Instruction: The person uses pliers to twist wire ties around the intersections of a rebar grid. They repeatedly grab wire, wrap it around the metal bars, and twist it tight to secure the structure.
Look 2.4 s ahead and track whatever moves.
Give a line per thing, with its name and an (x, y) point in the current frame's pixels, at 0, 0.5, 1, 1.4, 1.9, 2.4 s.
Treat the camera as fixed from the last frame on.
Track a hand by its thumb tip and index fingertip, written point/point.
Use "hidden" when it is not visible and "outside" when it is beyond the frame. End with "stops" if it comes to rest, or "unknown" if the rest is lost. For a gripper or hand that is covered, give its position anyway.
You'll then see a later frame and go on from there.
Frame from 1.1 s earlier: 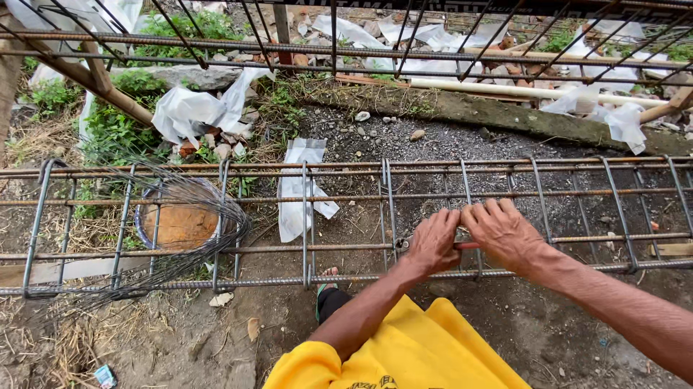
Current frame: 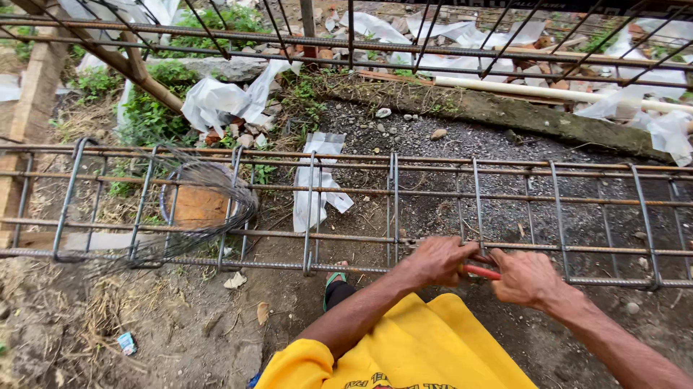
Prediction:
red-handled pliers: (481, 269) (518, 318) (506, 321) (488, 311) (517, 216) (426, 229)
left hand: (473, 282)/(469, 259) (503, 307)/(503, 290) (494, 304)/(487, 300) (473, 290)/(470, 285) (388, 263)/(390, 270) (410, 237)/(402, 243)
right hand: (501, 284)/(499, 267) (508, 309)/(493, 314) (504, 309)/(484, 320) (483, 303)/(465, 310) (482, 238)/(506, 228) (429, 236)/(426, 227)

